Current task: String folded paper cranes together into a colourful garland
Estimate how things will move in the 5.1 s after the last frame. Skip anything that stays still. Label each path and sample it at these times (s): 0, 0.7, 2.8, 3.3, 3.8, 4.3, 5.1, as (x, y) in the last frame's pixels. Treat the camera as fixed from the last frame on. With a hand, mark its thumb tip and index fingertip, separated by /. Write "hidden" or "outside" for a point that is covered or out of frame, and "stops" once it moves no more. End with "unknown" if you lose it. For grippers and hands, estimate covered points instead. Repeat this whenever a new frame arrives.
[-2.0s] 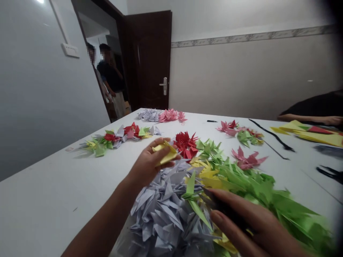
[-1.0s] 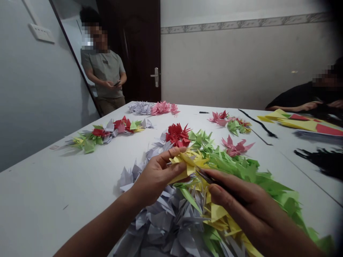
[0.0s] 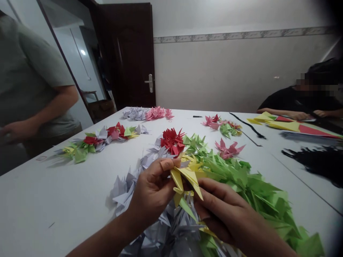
black thread snips: (208, 199) (214, 213) hidden (197, 189) (198, 190) (210, 183) (222, 168)
yellow paper crane: (185, 179) (188, 178) (163, 160) (172, 165) (174, 166) (168, 161) hidden
left hand: (185, 180)/(183, 164) (185, 178)/(179, 163) (167, 160)/(167, 161) (176, 165)/(176, 164) (178, 165)/(178, 166) (173, 161)/(170, 159) (177, 178)/(183, 171)
right hand: (191, 185)/(183, 193) (191, 181)/(191, 192) unknown

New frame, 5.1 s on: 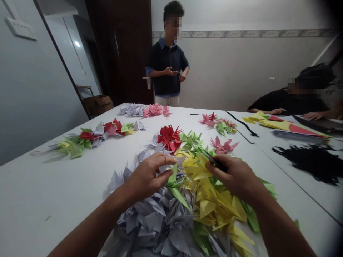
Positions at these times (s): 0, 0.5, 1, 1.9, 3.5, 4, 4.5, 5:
black thread snips: (215, 162) (222, 158) (204, 180) (240, 155) (262, 179) (232, 178) (237, 167) (203, 198)
green paper crane: (175, 186) (178, 186) (184, 193) hidden hidden hidden hidden hidden
green paper crane: (76, 151) (76, 151) (76, 151) (76, 151) (75, 150) (80, 158) (78, 146) (166, 162)
left hand: (173, 171)/(179, 165) (177, 181)/(179, 184) (181, 182)/(184, 185) (166, 169)/(171, 163) (86, 153)/(82, 150) (89, 162)/(81, 150) (101, 147)/(77, 139) (153, 160)/(155, 145)
right hand: (207, 164)/(211, 171) (212, 161)/(211, 162) (192, 183)/(195, 188) (237, 160)/(237, 164) (252, 181)/(250, 172) (230, 180)/(236, 181) (226, 169)/(226, 159) (192, 200)/(186, 199)

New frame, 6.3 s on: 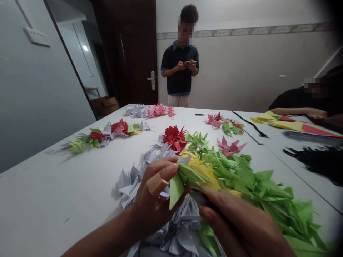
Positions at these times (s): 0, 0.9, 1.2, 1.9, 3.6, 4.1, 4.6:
black thread snips: hidden (205, 191) (206, 192) (265, 169) hidden (255, 162) (252, 165)
green paper crane: (183, 178) (187, 183) (187, 179) (239, 162) hidden hidden hidden
left hand: (181, 188)/(177, 167) (185, 191)/(188, 174) (184, 187)/(187, 170) (183, 186)/(188, 172) (164, 166)/(168, 159) (167, 170)/(171, 163) (167, 173)/(172, 166)

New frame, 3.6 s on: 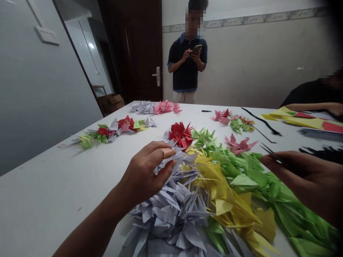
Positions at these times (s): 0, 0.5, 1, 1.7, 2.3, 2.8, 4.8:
black thread snips: hidden (270, 160) (266, 163) (257, 173) (194, 183) (202, 174) (198, 181)
left hand: (172, 162)/(176, 154) (174, 166)/(179, 159) (175, 168)/(180, 161) (175, 167)/(181, 161) (175, 167)/(181, 161) (175, 167)/(180, 160) (166, 194)/(171, 201)

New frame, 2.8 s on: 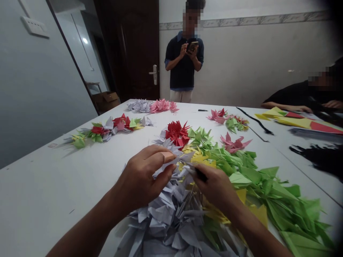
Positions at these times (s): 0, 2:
black thread snips: (198, 173) (194, 180)
left hand: (172, 166)/(177, 160) (162, 194)/(167, 200)
right hand: (195, 174)/(191, 174) (195, 181)/(197, 184)

